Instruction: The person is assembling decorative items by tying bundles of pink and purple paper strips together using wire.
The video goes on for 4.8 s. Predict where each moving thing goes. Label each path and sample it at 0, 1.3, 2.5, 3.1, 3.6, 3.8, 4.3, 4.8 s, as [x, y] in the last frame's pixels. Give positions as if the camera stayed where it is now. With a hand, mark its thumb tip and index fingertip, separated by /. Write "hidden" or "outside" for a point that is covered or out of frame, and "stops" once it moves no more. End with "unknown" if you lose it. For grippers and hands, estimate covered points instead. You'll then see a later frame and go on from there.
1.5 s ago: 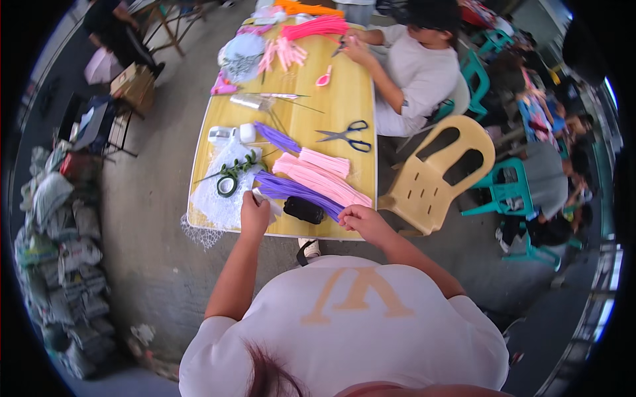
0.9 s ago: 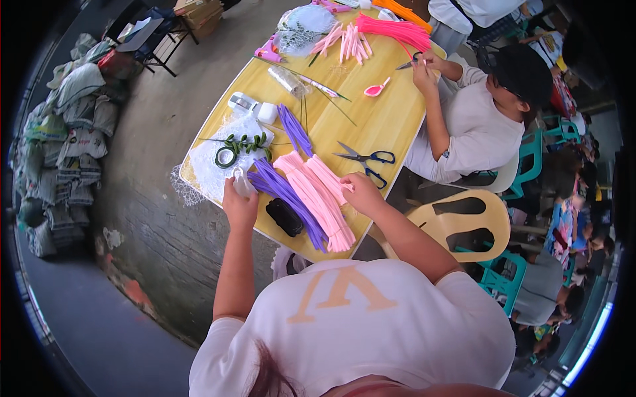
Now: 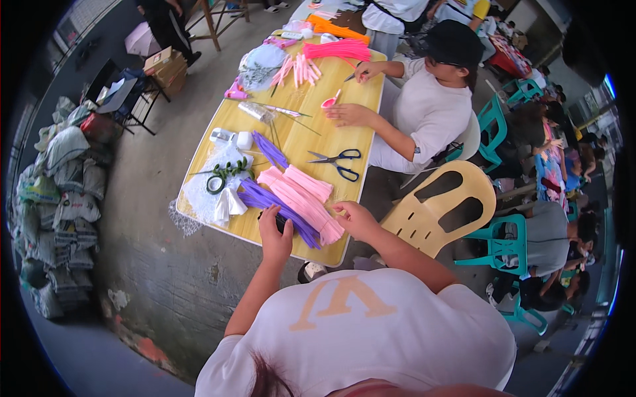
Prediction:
left hand: [288, 222]/[277, 209] [277, 240]/[267, 229] [270, 248]/[265, 245] [353, 260]/[352, 264] [339, 265]/[337, 268] [334, 265]/[332, 268] [319, 266]/[316, 269] [262, 230]/[252, 227]
right hand: [336, 219]/[334, 207] [336, 207]/[332, 199] [304, 188]/[300, 187] [309, 186]/[303, 187] [308, 177]/[302, 179] [306, 178]/[300, 178] [297, 172]/[291, 169] [300, 174]/[305, 171]

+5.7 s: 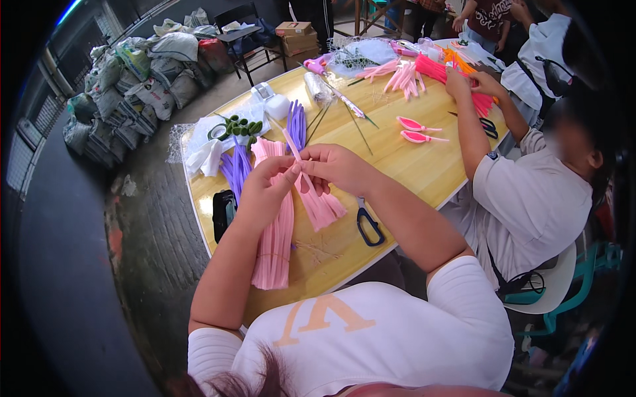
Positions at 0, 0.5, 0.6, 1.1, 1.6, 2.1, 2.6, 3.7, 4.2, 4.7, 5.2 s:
light pink pipe cleaner: [297, 159] [283, 161] [289, 162] [269, 156] [276, 158] [279, 160] [279, 160] [280, 159] [282, 158] [285, 160] [286, 162]
left hand: [297, 168]/[295, 163] [284, 162]/[289, 161] [291, 166]/[293, 164] [262, 153]/[268, 149] [272, 155]/[274, 147] [279, 159]/[282, 152] [276, 157]/[283, 152] [281, 160]/[279, 154] [280, 159]/[280, 157] [286, 163]/[285, 158] [286, 165]/[282, 164]
right hand: [301, 164]/[297, 173] [299, 173]/[293, 176] [299, 172]/[293, 175] [305, 163]/[299, 158] [300, 179]/[291, 161] [302, 179]/[290, 165] [300, 178]/[292, 167] [298, 178]/[296, 171] [297, 173]/[297, 168] [297, 178]/[297, 174] [296, 179]/[297, 176]

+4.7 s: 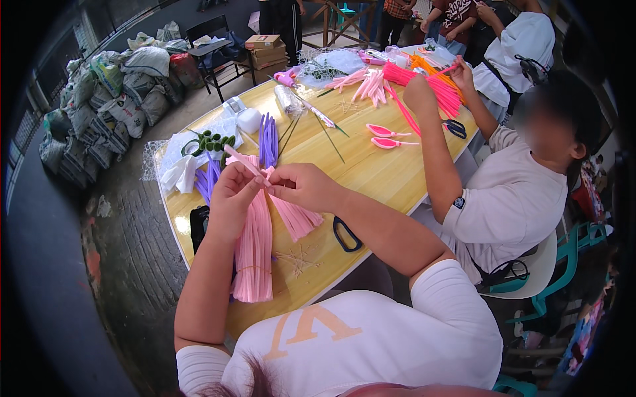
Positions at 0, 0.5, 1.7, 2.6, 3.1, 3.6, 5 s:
right hand: [271, 191]/[272, 187] [271, 192]/[271, 189] [271, 194]/[273, 190] [272, 194]/[275, 190] [271, 198]/[280, 200] [269, 198]/[280, 198] [268, 193]/[274, 193]

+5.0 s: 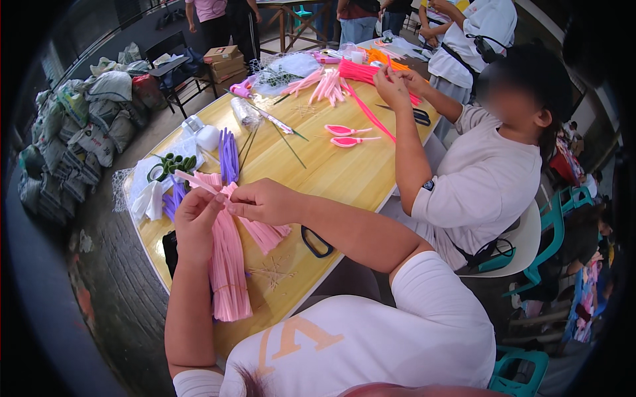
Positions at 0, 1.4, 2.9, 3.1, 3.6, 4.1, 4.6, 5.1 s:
light pink pipe cleaner: [216, 194] [198, 184] [225, 201] [226, 203] [230, 199] [226, 197] stops
left hand: [219, 198]/[218, 196] [200, 187]/[203, 180] [226, 200]/[231, 198] [225, 202]/[232, 200] [222, 195]/[230, 191] [217, 192]/[231, 189] [217, 196]/[230, 193] [217, 199]/[229, 192]
right hand: [232, 211]/[239, 209] [245, 190]/[249, 186] [242, 194]/[236, 188] [242, 194]/[237, 188] [240, 193]/[234, 188] [237, 200]/[235, 207] [244, 189]/[240, 195] [245, 192]/[239, 196]

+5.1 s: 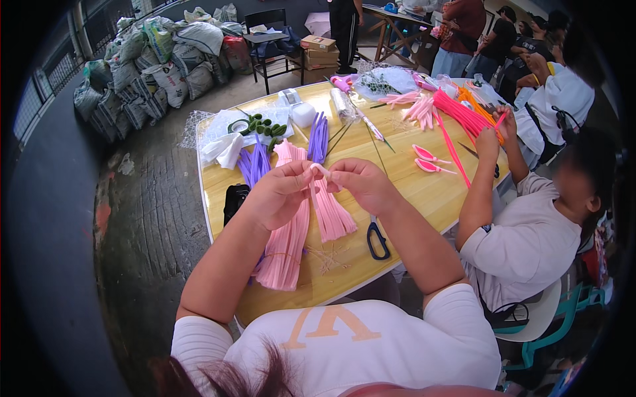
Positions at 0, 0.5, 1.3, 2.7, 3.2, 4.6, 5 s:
light pink pipe cleaner: [315, 170] [312, 172] [325, 182] [319, 182] [322, 184] [295, 159] [300, 163]
left hand: [309, 170]/[320, 168] [308, 162]/[316, 168] [323, 173]/[330, 175] [318, 172]/[323, 176] [322, 174]/[331, 177] [297, 156]/[301, 145] [299, 159]/[301, 151]
right hand: [334, 175]/[325, 177] [320, 184]/[312, 186] [333, 172]/[330, 170] [330, 179]/[326, 171] [331, 179]/[328, 174] [323, 200]/[329, 196] [321, 203]/[327, 200]

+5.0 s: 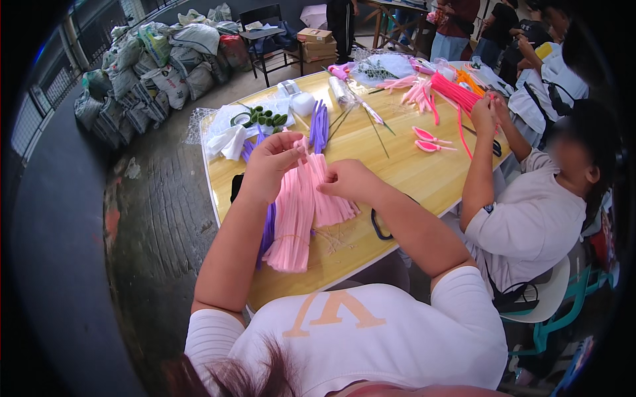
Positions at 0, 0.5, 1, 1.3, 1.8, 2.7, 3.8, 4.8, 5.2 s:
light pink pipe cleaner: [301, 149] [301, 149] [306, 151] [321, 165] [318, 169] [316, 165] [323, 169] [329, 176] [330, 174]
light pink pipe cleaner: [322, 186] [325, 158] [332, 141] [325, 143] [327, 157] [325, 158] [327, 160] [333, 168] [335, 165]
left hand: [300, 144]/[301, 138] [299, 145]/[300, 138] [307, 153]/[309, 143] [319, 165]/[324, 157] [321, 161]/[329, 167] [318, 160]/[322, 162] [326, 168]/[327, 173] [328, 179]/[332, 183] [330, 178]/[336, 178]
right hand: [324, 187]/[330, 184] [331, 172]/[335, 175] [333, 153]/[324, 154] [337, 151]/[327, 148] [336, 157]/[331, 152] [333, 162]/[329, 159] [331, 162]/[325, 162] [334, 164]/[324, 163] [340, 160]/[327, 160]

